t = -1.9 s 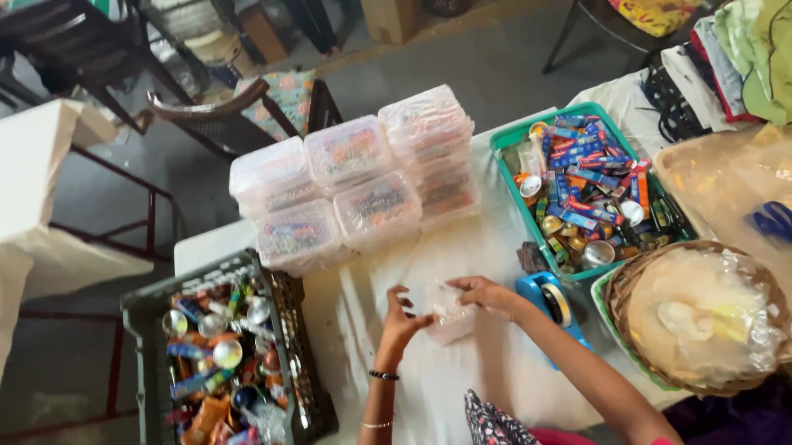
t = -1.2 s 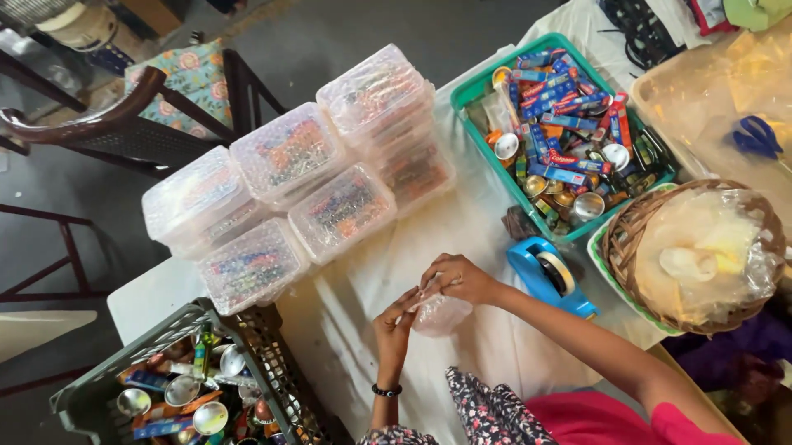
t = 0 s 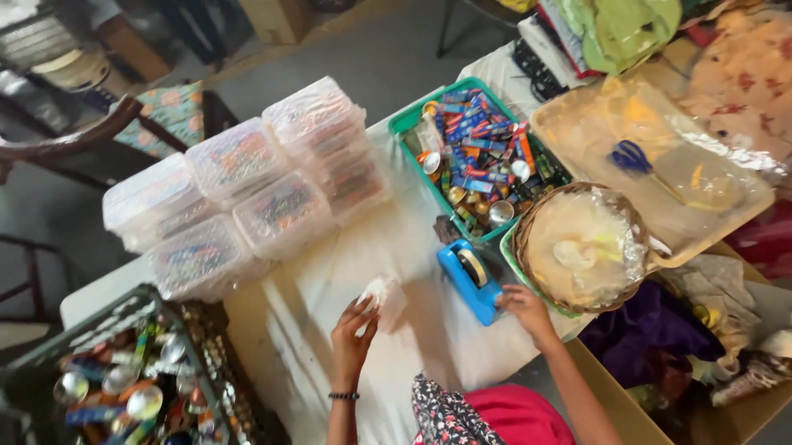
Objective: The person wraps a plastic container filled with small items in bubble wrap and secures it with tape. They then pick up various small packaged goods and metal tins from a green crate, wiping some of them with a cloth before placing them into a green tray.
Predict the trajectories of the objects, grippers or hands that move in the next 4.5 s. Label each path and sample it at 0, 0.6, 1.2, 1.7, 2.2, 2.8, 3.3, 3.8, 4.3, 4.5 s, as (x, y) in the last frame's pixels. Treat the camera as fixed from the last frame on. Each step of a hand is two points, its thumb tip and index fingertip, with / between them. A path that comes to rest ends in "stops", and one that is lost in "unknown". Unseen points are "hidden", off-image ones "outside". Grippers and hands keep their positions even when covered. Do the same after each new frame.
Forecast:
bubble-wrapped clear plastic container of small items: (385, 303) (397, 319) (395, 315) (399, 328) (400, 332) (406, 331) (406, 311) (399, 320) (390, 325) (382, 334)
left hand: (376, 317)/(376, 305) (394, 332)/(395, 326) (387, 338)/(385, 329) (386, 352)/(331, 330) (398, 347)/(379, 320) (402, 352)/(376, 317) outside/(422, 388) outside outside outside
right hand: (501, 301)/(500, 300) (415, 320)/(416, 323) (418, 302)/(403, 288) (411, 336)/(393, 270) (415, 333)/(395, 271) (415, 329)/(400, 269) (414, 311)/(400, 262) (410, 311)/(408, 265) (401, 311)/(396, 271) (396, 321)/(394, 272)

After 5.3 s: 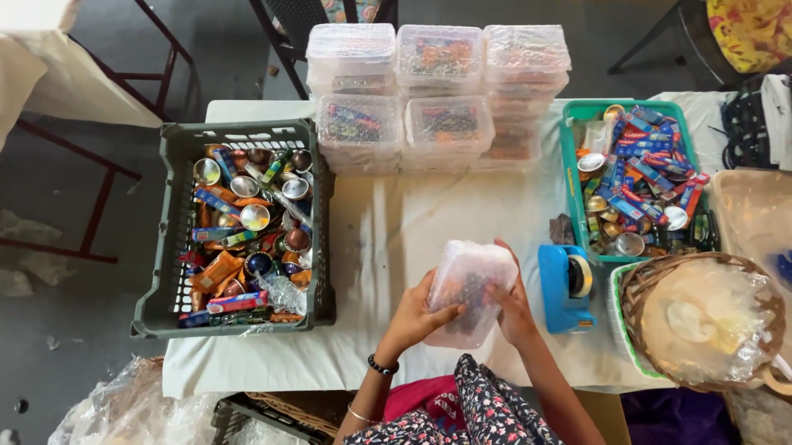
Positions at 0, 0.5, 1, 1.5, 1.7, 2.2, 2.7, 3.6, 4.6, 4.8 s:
bubble-wrapped clear plastic container of small items: (469, 293) (463, 302) (469, 276) (477, 285) (476, 283) (474, 288) (478, 288) (475, 301) (474, 294) (485, 286)
left hand: (462, 310)/(451, 271) (451, 316)/(440, 270) (441, 302)/(410, 272) (448, 288)/(431, 249) (447, 281)/(433, 247) (456, 290)/(450, 248) (472, 287)/(437, 235) (464, 245)/(464, 249) (459, 240)/(456, 247) (443, 236)/(459, 233)
right hand: (485, 287)/(499, 246) (480, 278)/(478, 250) (504, 278)/(517, 262) (508, 272)/(505, 253) (507, 281)/(506, 256) (489, 301)/(486, 250) (485, 306)/(487, 270) (488, 297)/(479, 279) (486, 307)/(482, 274) (490, 294)/(491, 269)

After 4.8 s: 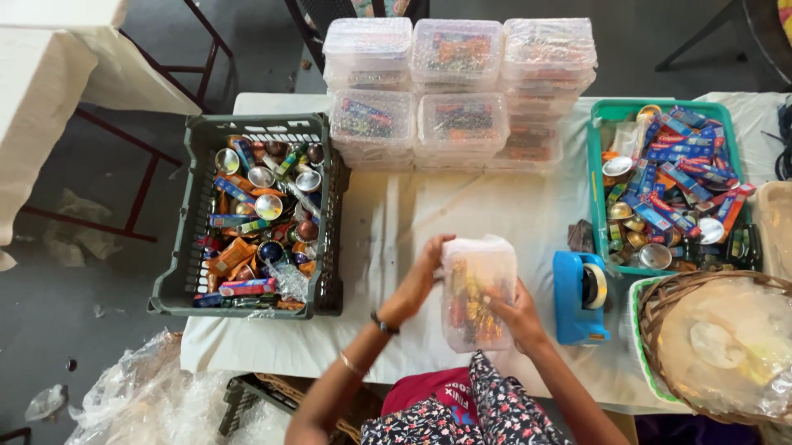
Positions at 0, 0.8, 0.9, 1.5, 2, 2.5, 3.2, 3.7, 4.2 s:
bubble-wrapped clear plastic container of small items: (479, 294) (482, 302) (479, 300) (473, 293) (486, 350) (484, 348) (464, 319) (499, 410) (488, 355)
left hand: (435, 243)/(454, 240) (467, 313)/(464, 277) (464, 309)/(458, 269) (465, 293)/(456, 272) (476, 327)/(457, 278) (471, 329)/(463, 330) (399, 277)/(423, 282) (431, 339)/(443, 370) (400, 298)/(430, 328)
right hand: (484, 302)/(488, 277) (495, 291)/(490, 274) (495, 292)/(492, 269) (481, 310)/(490, 270) (485, 310)/(482, 293) (506, 301)/(495, 323) (524, 323)/(518, 279) (549, 345)/(528, 365) (553, 293)/(517, 314)

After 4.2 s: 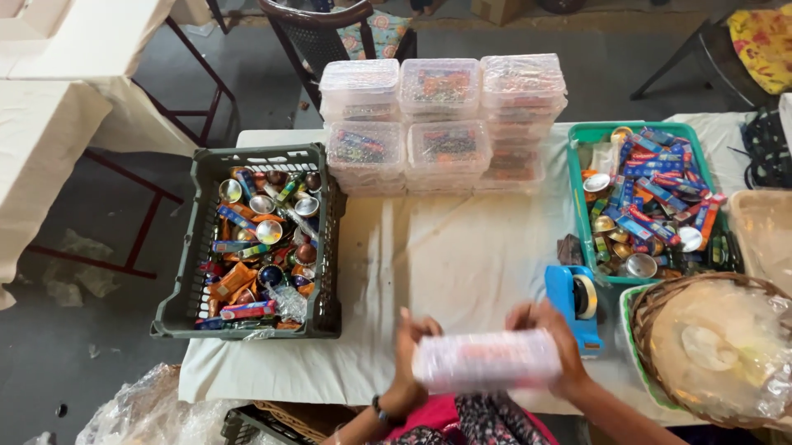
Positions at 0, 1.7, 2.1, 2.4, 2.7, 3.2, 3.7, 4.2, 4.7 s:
bubble-wrapped clear plastic container of small items: (488, 360) (516, 151) (498, 168) stops
small brown wiping cloth: (568, 250) (568, 250) (568, 250) (568, 250) (568, 250) (568, 250) (568, 250) (544, 247) (486, 256)
left hand: (403, 312)/(432, 341) (480, 337)/(471, 324) outside outside outside (283, 355)/(283, 341) (279, 303)/(266, 287) (270, 302)/(267, 288) (272, 295)/(255, 285)
right hand: (549, 304)/(516, 326) (547, 139)/(549, 140) (502, 160)/(509, 155) (458, 256)/(465, 238) (422, 350)/(421, 322) (426, 382)/(414, 359) (522, 304)/(522, 292) (530, 258)/(535, 248) (490, 271)/(494, 264)

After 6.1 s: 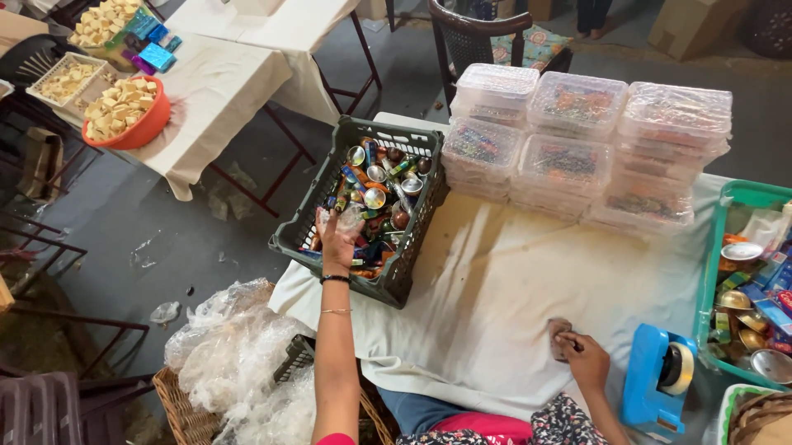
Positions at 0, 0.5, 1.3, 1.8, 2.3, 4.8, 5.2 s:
small brown wiping cloth: (561, 337) (557, 338) (554, 333) (553, 336) (567, 322) (549, 294) (549, 294)
crumpled scrap of clear plastic wrap: (345, 224) (319, 221) (194, 234) hidden hidden hidden hidden
left hand: (334, 212)/(322, 207) (331, 211)/(326, 208) (387, 240)/(375, 208) (414, 216)/(409, 194) (529, 310)/(526, 286) (386, 355)/(376, 363) (387, 356)/(377, 371)
right hand: (557, 337)/(563, 332) (556, 337)/(562, 333) (554, 336)/(558, 330) (556, 339)/(559, 328) (567, 327)/(571, 314) (552, 295)/(547, 290) (556, 300)/(545, 292)

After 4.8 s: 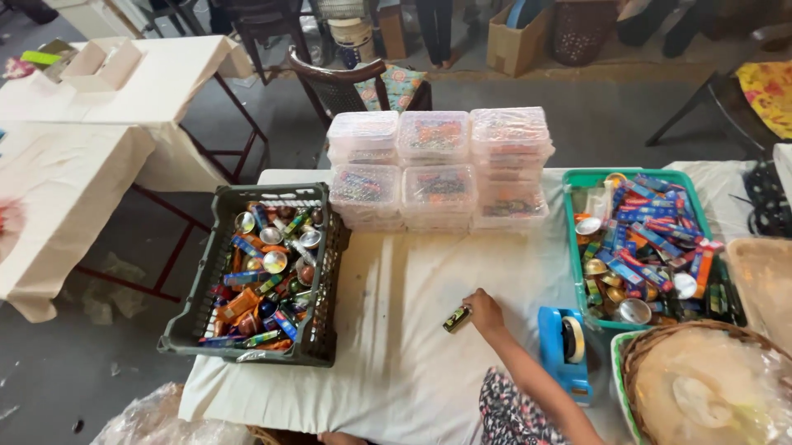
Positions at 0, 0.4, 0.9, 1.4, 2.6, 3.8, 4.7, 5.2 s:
small brown wiping cloth: (469, 304) (469, 305) (473, 306) (448, 327) hidden (454, 301) (457, 296) (468, 309)
small dark green bottle with yellow label: (457, 319) (457, 319) (457, 318) (464, 312) (451, 311) (441, 311) (440, 309) (448, 314)
left hand: (330, 419)/(321, 431) (331, 419)/(324, 439) (453, 341)/(444, 320) (446, 334)/(442, 323) (446, 330)/(437, 317) (433, 318)/(431, 312) (429, 306)/(433, 323) (430, 315)/(437, 318)
right hand: (472, 304)/(466, 301) (476, 308)/(465, 303) (475, 313)/(467, 302) (449, 328)/(442, 321) (448, 333)/(444, 328) (461, 301)/(446, 297) (456, 307)/(448, 299) (471, 307)/(463, 302)

